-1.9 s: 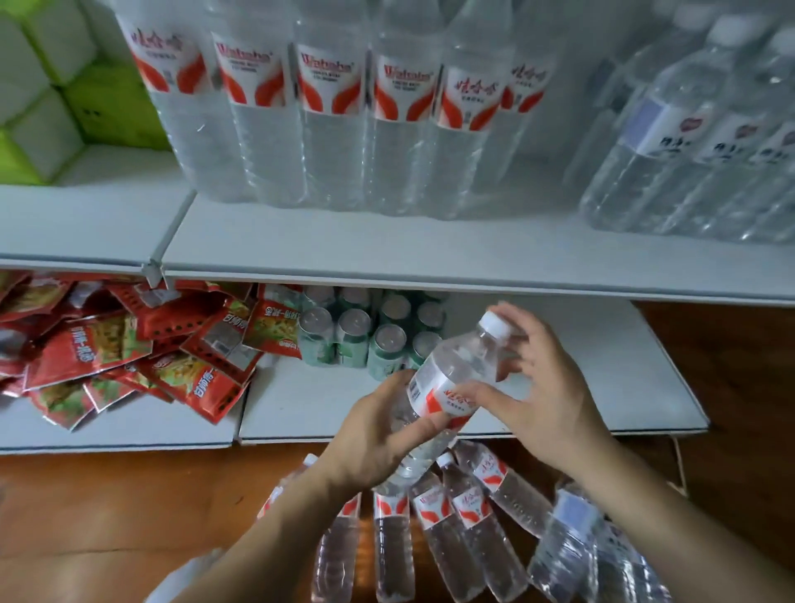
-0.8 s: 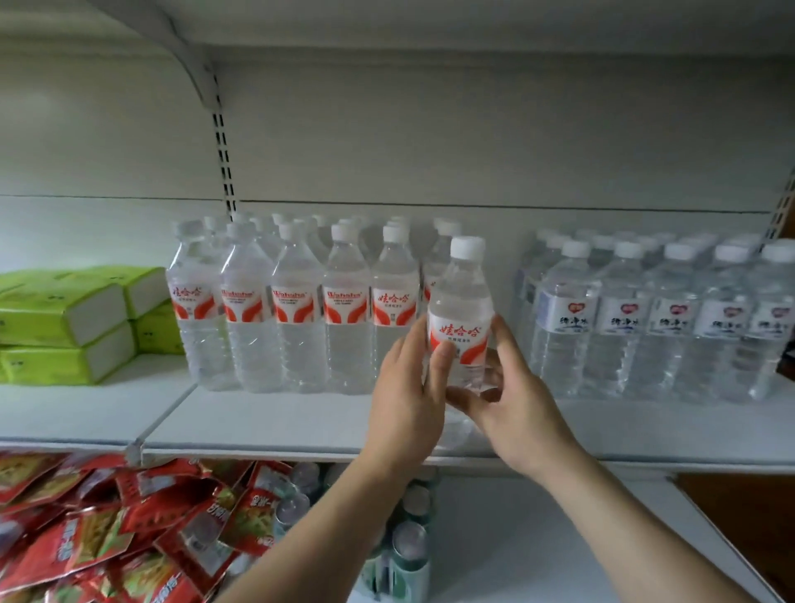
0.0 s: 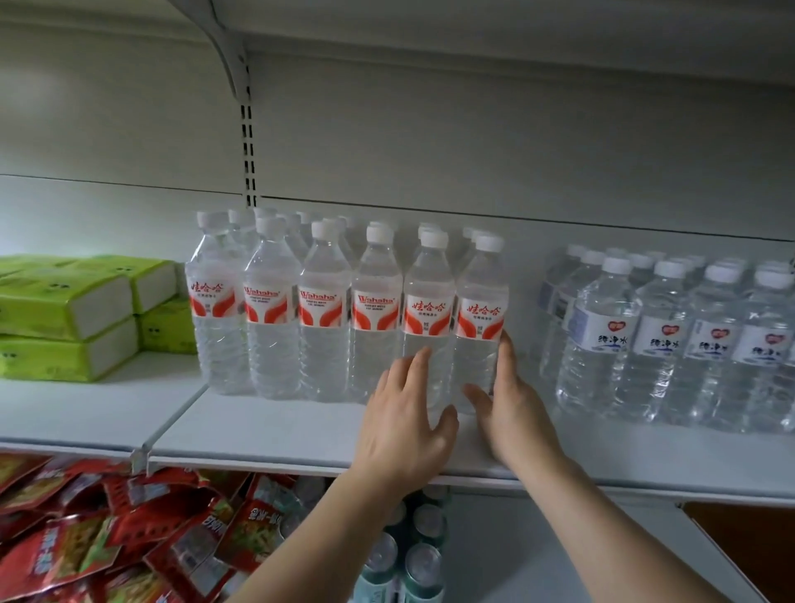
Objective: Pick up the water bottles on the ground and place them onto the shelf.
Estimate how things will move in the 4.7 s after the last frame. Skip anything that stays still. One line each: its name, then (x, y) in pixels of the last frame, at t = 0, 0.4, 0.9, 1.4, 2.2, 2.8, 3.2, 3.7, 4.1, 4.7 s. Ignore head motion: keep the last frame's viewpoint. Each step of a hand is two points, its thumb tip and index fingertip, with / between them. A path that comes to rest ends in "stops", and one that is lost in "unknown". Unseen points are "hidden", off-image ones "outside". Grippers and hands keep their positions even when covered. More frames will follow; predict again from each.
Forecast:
red-label water bottle: outside outside outside outside outside (178, 340) (191, 319) stops
left hand: (453, 402)/(426, 339) (364, 436)/(366, 426) outside outside outside/(135, 594) (204, 333)/(156, 300) (199, 326)/(187, 302) (197, 352)/(184, 317) (168, 473)/(155, 469) outside
right hand: (464, 383)/(501, 330) (446, 436)/(451, 412) outside outside outside (162, 425)/(218, 314) (180, 391)/(225, 312) (187, 396)/(230, 327) (236, 517)/(260, 474) outside

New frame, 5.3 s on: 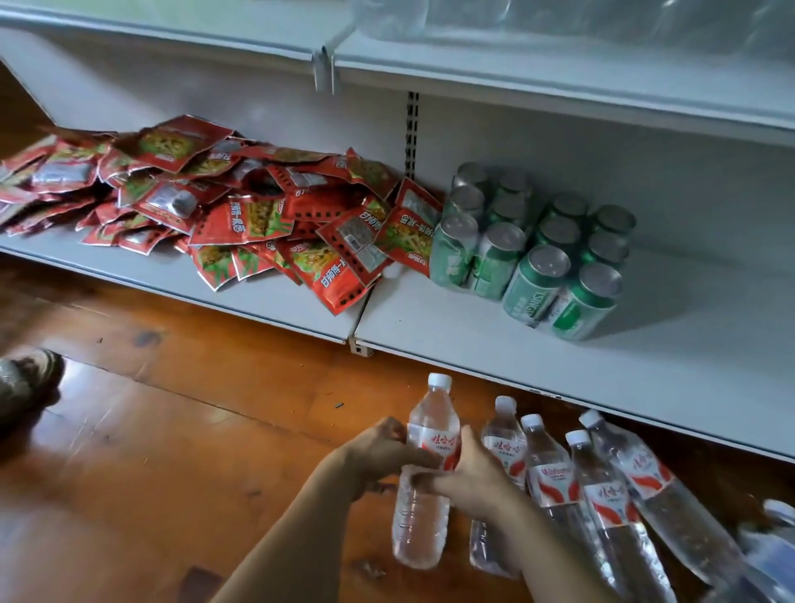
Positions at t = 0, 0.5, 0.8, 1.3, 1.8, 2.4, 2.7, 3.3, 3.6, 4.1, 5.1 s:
red-label water bottle: (427, 470) (430, 349) (489, 182) outside outside outside stops
red-label water bottle: (499, 485) (499, 485) (499, 485) (499, 485) (499, 485) (499, 485) (499, 485) (499, 485) (506, 488) (477, 495) (558, 222)
left hand: (441, 459)/(418, 438) (450, 313)/(445, 301) (493, 122)/(494, 134) outside outside outside outside (504, 374)/(498, 380) (491, 458)/(492, 461) (497, 478)/(474, 467) (594, 188)/(545, 157)
right hand: (409, 479)/(438, 437) (419, 355)/(448, 293) (465, 252)/(525, 129) outside outside outside (475, 36)/outside (534, 389)/(550, 364) (518, 448)/(527, 432) (486, 491)/(490, 456) (553, 271)/(609, 152)

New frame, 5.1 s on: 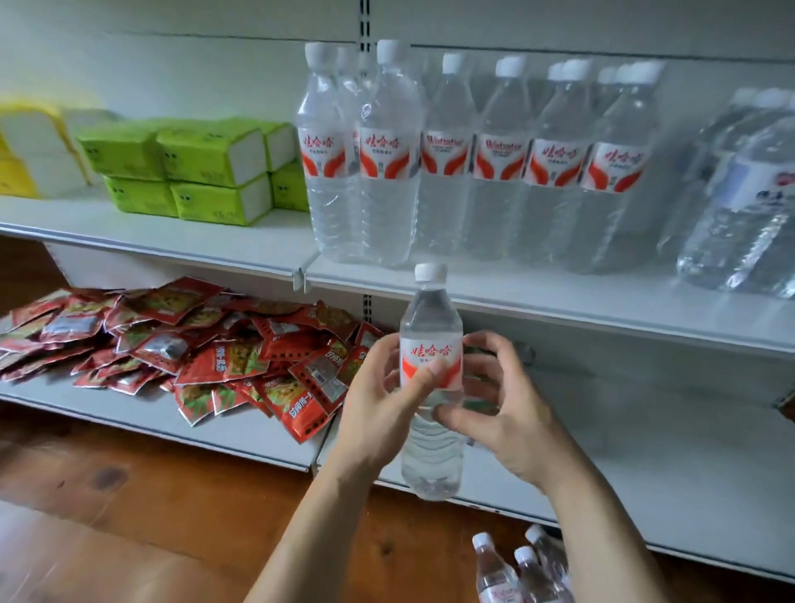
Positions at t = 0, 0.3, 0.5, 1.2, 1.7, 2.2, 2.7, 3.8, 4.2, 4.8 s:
red-label water bottle: (431, 379) (457, 273) (468, 193) (444, 182) (428, 175) stops
red-label water bottle: hidden hidden hidden hidden hidden outside outside (526, 426) (561, 240) (513, 181)
left hand: (446, 361)/(427, 337) (470, 250)/(456, 224) (470, 192)/(457, 144) (418, 237)/(403, 188) (459, 295)/(452, 281) (497, 548)/(492, 558) outside (536, 426)/(513, 393) (586, 246)/(527, 214) (489, 235)/(472, 166)
right hand: (430, 409)/(458, 337) (435, 339)/(500, 228) (438, 261)/(516, 155) (424, 224)/(470, 170) (479, 294)/(481, 270) (521, 583)/(518, 551) outside (521, 467)/(553, 383) (524, 327)/(600, 216) (480, 243)/(558, 158)

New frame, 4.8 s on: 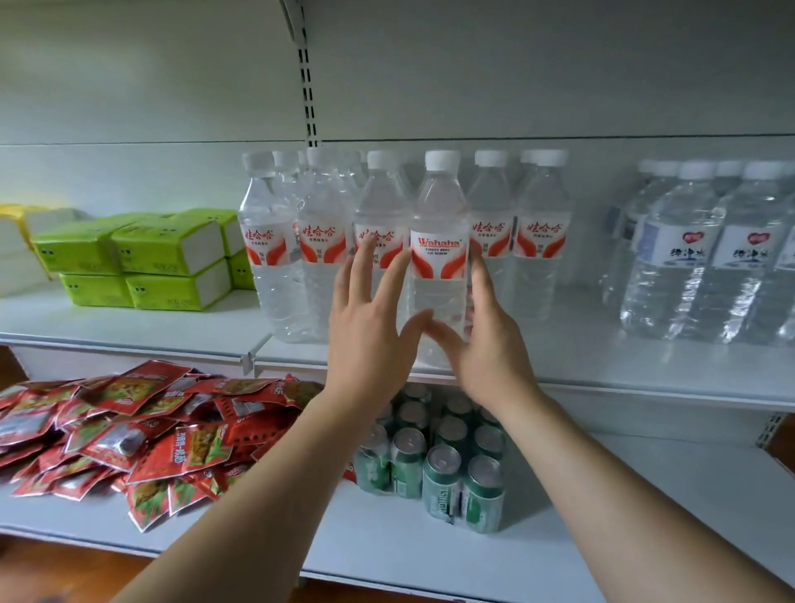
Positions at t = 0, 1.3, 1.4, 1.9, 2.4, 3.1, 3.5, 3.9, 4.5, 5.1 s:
red-label water bottle: (439, 259) (432, 241) stops
red-label water bottle: outside outside outside outside outside (529, 517) (555, 350) (519, 269) (489, 255) (481, 242)
left hand: (428, 307)/(404, 245) (520, 564)/(514, 554) outside outside outside (545, 501)/(509, 452) (582, 337)/(531, 297) (542, 269)/(492, 232) (479, 304)/(467, 264) (543, 436)/(530, 423)
right hand: (418, 317)/(477, 236) (545, 589)/(543, 553) outside outside outside (522, 556)/(544, 445) (521, 432)/(581, 311) (506, 330)/(570, 229) (480, 326)/(519, 256) (563, 446)/(566, 439)

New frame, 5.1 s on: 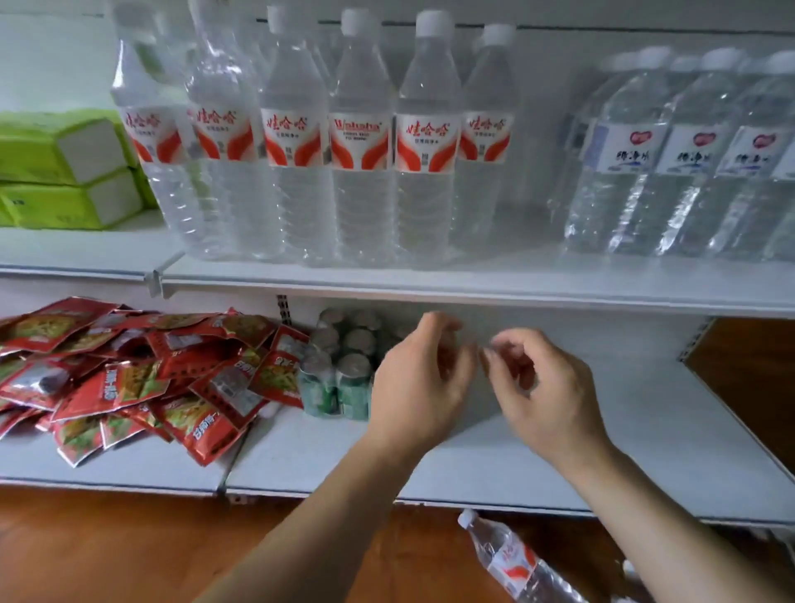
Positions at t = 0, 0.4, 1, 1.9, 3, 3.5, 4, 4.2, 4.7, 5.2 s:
red-label water bottle: (522, 568) (522, 568) (496, 571) (423, 481) (514, 149) (494, 152) (486, 179) stops
left hand: (471, 342)/(460, 331) (499, 531)/(505, 535) (476, 581)/(474, 598) (434, 439)/(404, 431) (495, 190)/(469, 113) (460, 219)/(469, 145) (555, 370)/(540, 344) (558, 455)/(550, 444) outside/(539, 602) (589, 602)/(550, 566)
right hand: (490, 351)/(494, 344) (514, 540)/(519, 511) (493, 598)/(477, 543) (428, 513)/(441, 423) (488, 211)/(546, 128) (484, 224)/(520, 169) (579, 379)/(586, 352) (581, 481)/(587, 448) outside outside/(589, 559)

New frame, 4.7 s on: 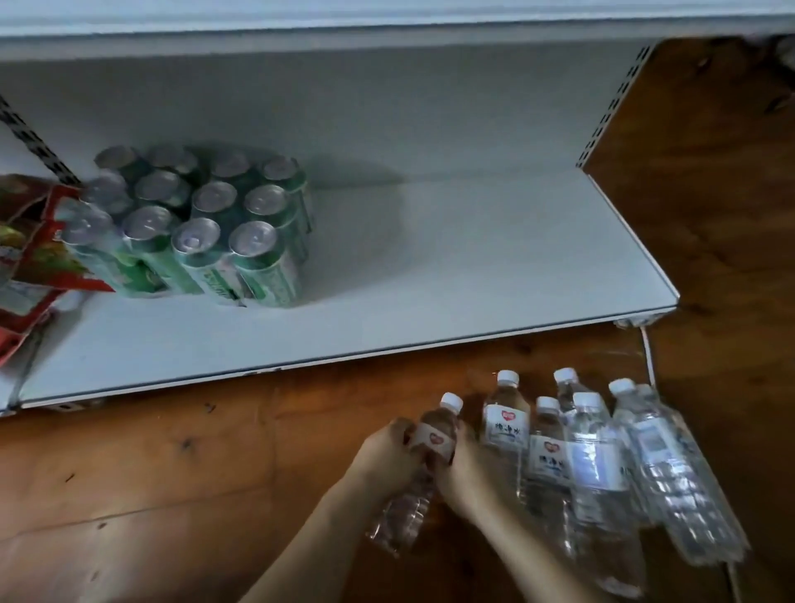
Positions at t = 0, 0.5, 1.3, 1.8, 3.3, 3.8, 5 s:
water bottle with blue-white label: (416, 472) (420, 444) hidden outside outside stops
left hand: (422, 438)/(416, 426) (447, 424)/(418, 398) unknown
right hand: (428, 448)/(449, 422) (425, 436)/(455, 384) outside outside (666, 437)/(669, 388) (590, 484)/(607, 448) (779, 61)/outside

